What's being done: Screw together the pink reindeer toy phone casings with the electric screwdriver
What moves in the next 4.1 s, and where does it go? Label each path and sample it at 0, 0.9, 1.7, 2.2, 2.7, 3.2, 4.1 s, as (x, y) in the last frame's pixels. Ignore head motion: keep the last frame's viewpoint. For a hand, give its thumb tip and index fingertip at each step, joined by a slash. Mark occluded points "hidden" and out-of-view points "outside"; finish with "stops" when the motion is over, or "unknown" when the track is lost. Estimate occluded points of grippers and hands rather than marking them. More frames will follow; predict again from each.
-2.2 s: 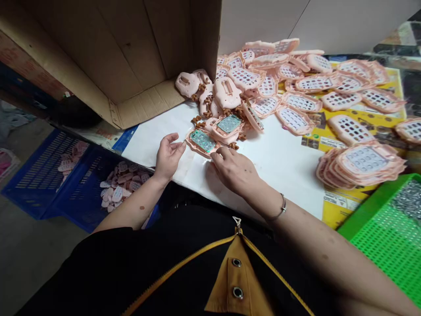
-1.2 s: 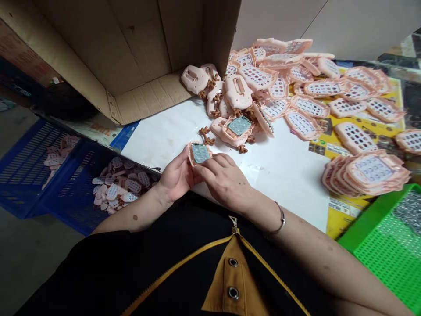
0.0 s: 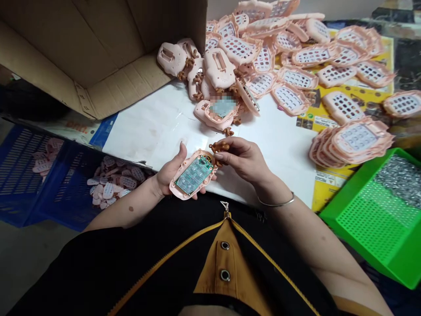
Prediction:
pink back casing with green circuit board: (193, 175) (202, 178) (203, 172) (234, 160) (252, 153) (231, 153) (250, 170)
brown antler piece: (218, 151) (225, 152) (223, 150) (253, 132) (274, 121) (247, 113) (271, 131)
pink front casing with white keypad: (360, 137) (360, 137) (360, 137) (364, 131) (336, 130) (261, 158) (266, 172)
left hand: (183, 141)/(216, 164) (201, 145)/(225, 168) (197, 137)/(225, 162) (227, 120)/(253, 153) (247, 119)/(270, 137) (210, 111)/(259, 128) (246, 132)/(271, 131)
right hand: (214, 157)/(216, 148) (215, 155)/(224, 154) (229, 159)/(226, 155) (345, 150)/(336, 150) (325, 162)/(311, 162) (262, 188)/(265, 179) (295, 178)/(245, 162)

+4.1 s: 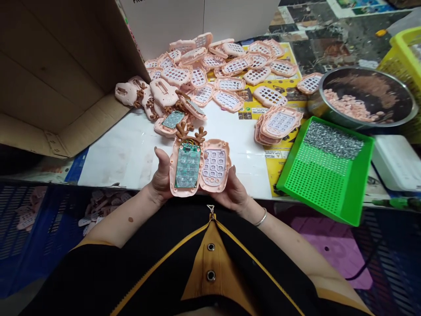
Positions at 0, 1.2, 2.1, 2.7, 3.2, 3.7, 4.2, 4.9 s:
pink back casing with green circuit board: (187, 168) (196, 154) (201, 158) (199, 167) (203, 166) (212, 160) (219, 161) (222, 158)
brown antler piece: (191, 135) (203, 133) (210, 138) (193, 151) (200, 150) (208, 148) (221, 153) (238, 147)
pink front casing with white keypad: (214, 166) (207, 153) (210, 160) (212, 162) (213, 158) (217, 151) (226, 152) (225, 150)
left hand: (159, 142)/(202, 134) (209, 162)/(197, 144) (213, 157)/(209, 143) (208, 164)/(210, 156) (217, 161)/(214, 154) (225, 160)/(219, 150) (231, 161)/(229, 149) (225, 160)/(224, 148)
right hand: (231, 164)/(200, 162) (201, 172)/(198, 157) (199, 177)/(200, 159) (206, 172)/(199, 165) (209, 173)/(205, 175) (219, 166)/(211, 156) (220, 169)/(218, 155) (225, 162)/(220, 152)

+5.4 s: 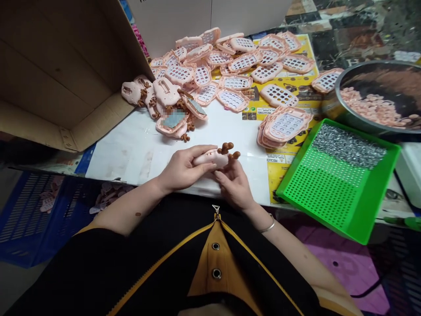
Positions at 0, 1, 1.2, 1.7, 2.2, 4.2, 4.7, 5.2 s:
pink back casing with green circuit board: (211, 161) (210, 171) (210, 170) (205, 168) (192, 155) (261, 171) (265, 172) (266, 172)
brown antler piece: (230, 152) (224, 169) (223, 168) (228, 168) (200, 133) (274, 144) (277, 149) (277, 148)
pink front casing with white keypad: (211, 155) (212, 167) (211, 166) (206, 164) (194, 148) hidden hidden hidden
electric screwdriver: (406, 224) hidden hidden hidden hidden hidden outside outside
left hand: (216, 166)/(218, 151) (206, 171)/(212, 167) (206, 172)/(213, 167) (196, 171)/(199, 162) (200, 154)/(200, 145) (269, 163)/(270, 159) (278, 169)/(280, 165) (279, 168)/(282, 164)
right hand: (217, 170)/(219, 153) (212, 170)/(214, 167) (210, 169)/(213, 169) (212, 170)/(218, 163) (208, 161)/(218, 138) unknown

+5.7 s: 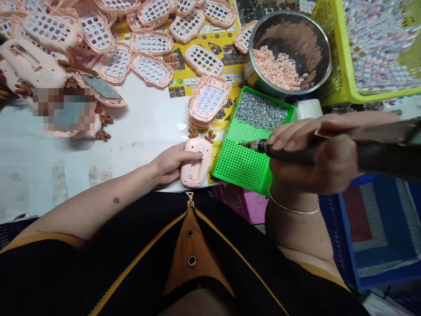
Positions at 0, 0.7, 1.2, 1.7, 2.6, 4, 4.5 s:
electric screwdriver: (345, 151) (306, 169) (340, 168) (349, 131) (290, 174) (342, 145) (346, 130)
left hand: (205, 158)/(207, 150) (208, 161)/(209, 154) (206, 163)/(208, 154) (207, 162)/(209, 154) (207, 164)/(207, 158) (204, 159)/(205, 150) (202, 154)/(202, 142)
right hand: (327, 142)/(307, 140) (226, 169)/(232, 159) (311, 164)/(299, 156) (296, 123)/(301, 115) (270, 174)/(259, 160) (314, 129)/(308, 124) (286, 123)/(291, 118)

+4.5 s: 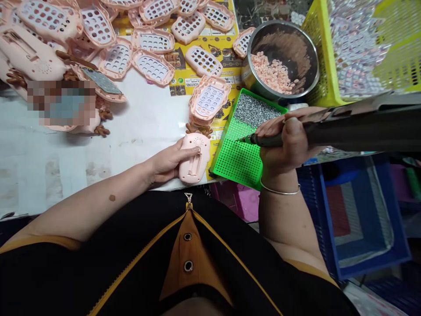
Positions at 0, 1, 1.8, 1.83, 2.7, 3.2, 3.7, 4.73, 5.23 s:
pink back casing with green circuit board: (194, 158) (186, 149) (188, 149) (188, 149) (188, 149) (188, 149) (187, 150) (189, 149) (175, 158)
brown antler piece: (199, 130) (179, 123) (183, 122) (183, 122) (183, 121) (180, 123) (180, 123) (183, 123) (169, 128)
electric screwdriver: (335, 128) (308, 174) (322, 170) (325, 162) (330, 123) (305, 179) (298, 179) (291, 168) (324, 193)
left hand: (203, 151)/(202, 140) (191, 139)/(186, 131) (195, 141)/(187, 130) (195, 141)/(187, 130) (193, 138)/(187, 130) (191, 138)/(185, 131) (191, 139)/(185, 131) (192, 140)/(187, 129) (181, 155)/(178, 140)
right hand: (284, 121)/(288, 118) (250, 190)/(247, 177) (290, 180)/(279, 168) (298, 164)/(284, 158) (286, 117)/(284, 116) (268, 208)/(260, 198) (211, 206)/(212, 192) (194, 202)/(209, 188) (292, 252)/(285, 199)

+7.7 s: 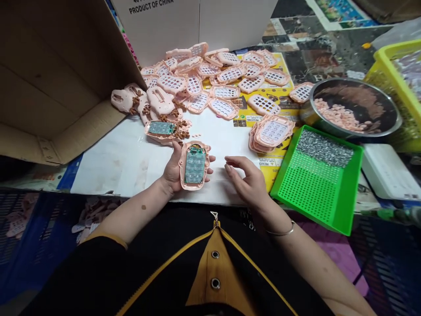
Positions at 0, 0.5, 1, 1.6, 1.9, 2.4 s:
pink back casing with green circuit board: (194, 166) (184, 166) (176, 161) (171, 162) (172, 163) (183, 172)
brown antler piece: hidden (184, 109) (186, 100) (191, 159) (192, 149) (189, 143)
left hand: (174, 134)/(208, 149) (176, 141)/(196, 152) (164, 139)/(186, 146) (154, 138)/(181, 142) (155, 138)/(181, 144) (177, 145)/(196, 158)
right hand: (226, 167)/(222, 160) (188, 113)/(183, 112) (185, 108)/(180, 101) (194, 150)/(193, 146) (198, 148)/(197, 150) (196, 149)/(199, 145)

